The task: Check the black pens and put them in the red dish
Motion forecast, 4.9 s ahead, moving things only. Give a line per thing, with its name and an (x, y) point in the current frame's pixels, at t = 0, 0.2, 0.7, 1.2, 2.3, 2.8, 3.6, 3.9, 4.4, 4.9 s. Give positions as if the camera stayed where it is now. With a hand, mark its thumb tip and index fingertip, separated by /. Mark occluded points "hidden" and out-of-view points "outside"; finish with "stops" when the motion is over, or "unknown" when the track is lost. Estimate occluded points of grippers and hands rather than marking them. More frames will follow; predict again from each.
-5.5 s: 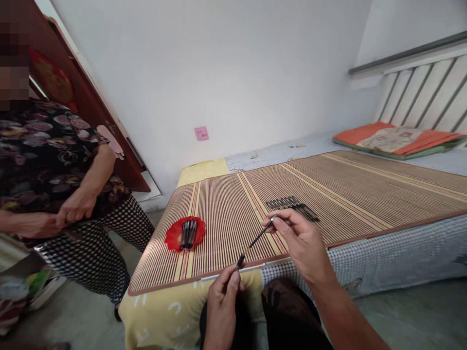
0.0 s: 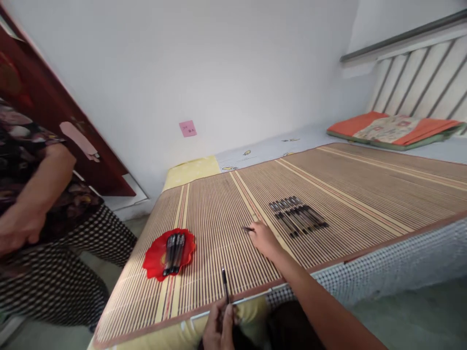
black pen with clear barrel: (225, 287) (225, 292) (226, 309) (241, 321) (213, 303) (196, 293) (169, 267) (168, 257) (169, 252) (172, 248)
black pen cap: (248, 229) (250, 248) (248, 283) (256, 288) (213, 281) (194, 271) hidden hidden hidden hidden
left hand: (230, 305)/(232, 303) (226, 311)/(228, 302) (218, 335)/(221, 318) (231, 345)/(237, 326) (217, 334)/(219, 330) (202, 317)/(202, 308) (170, 277)/(166, 275) (171, 262)/(170, 261) (175, 256)/(171, 258) (179, 255)/(174, 256)
right hand: (251, 232)/(248, 235) (255, 251)/(251, 252) (257, 281)/(246, 285) (255, 294)/(247, 287) (267, 317)/(260, 320) (269, 317)/(262, 320) (269, 317)/(262, 321) stops

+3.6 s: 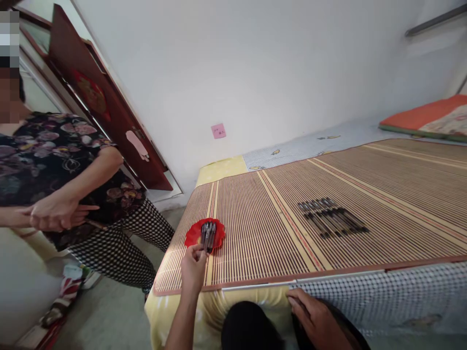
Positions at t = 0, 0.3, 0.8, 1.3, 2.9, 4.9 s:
black pen with clear barrel: (206, 242) (204, 237) (204, 233) (206, 231) hidden hidden
black pen with clear barrel: hidden hidden hidden hidden (313, 224) (280, 225)
left hand: (207, 250)/(204, 248) (206, 240)/(205, 240) (209, 237)/(205, 239) (212, 237)/(207, 237) (255, 286)/(259, 285) (266, 280)/(271, 283)
right hand: (292, 299)/(285, 302) (291, 299)/(285, 303) (289, 297)/(285, 302) (289, 296)/(286, 302) (323, 250)/(315, 248) (277, 228)/(282, 232)

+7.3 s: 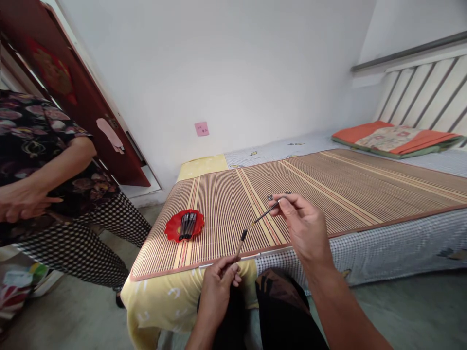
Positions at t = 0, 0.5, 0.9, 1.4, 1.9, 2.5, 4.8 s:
left hand: (239, 263)/(241, 257) (244, 260)/(246, 257) (247, 266)/(250, 262) (249, 265)/(249, 263) stops
right hand: (280, 198)/(274, 197) (246, 218)/(239, 221) (247, 215)/(238, 217) (248, 209)/(239, 213) (246, 216)/(241, 217) (248, 212)/(242, 214) (263, 225)/(259, 224)

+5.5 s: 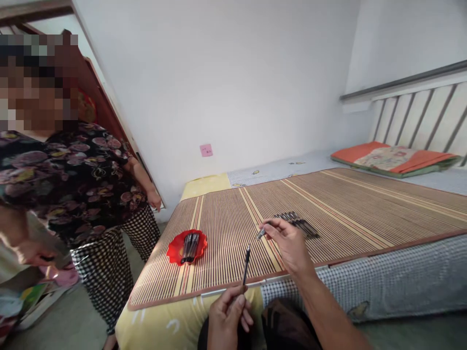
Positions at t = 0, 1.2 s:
black pen cap: (261, 233) (247, 251)
right hand: (262, 223)/(261, 223) (240, 248)/(242, 252)

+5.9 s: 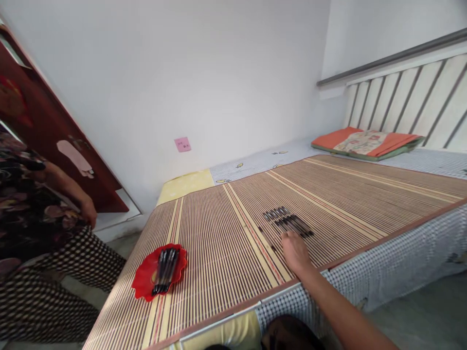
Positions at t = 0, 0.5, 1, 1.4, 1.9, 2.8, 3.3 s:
black pen with clear barrel: (264, 236) (256, 237) (247, 237) (228, 253) (207, 254) (200, 297) (191, 306)
thin black ink refill: hidden hidden hidden hidden (220, 255) (224, 295) (217, 306)
right hand: (286, 239)/(283, 240) (265, 245)/(264, 245) (253, 251)/(251, 253) (243, 259)/(240, 263) (256, 232)/(257, 231) (232, 264)/(226, 263) (216, 287)/(211, 289)

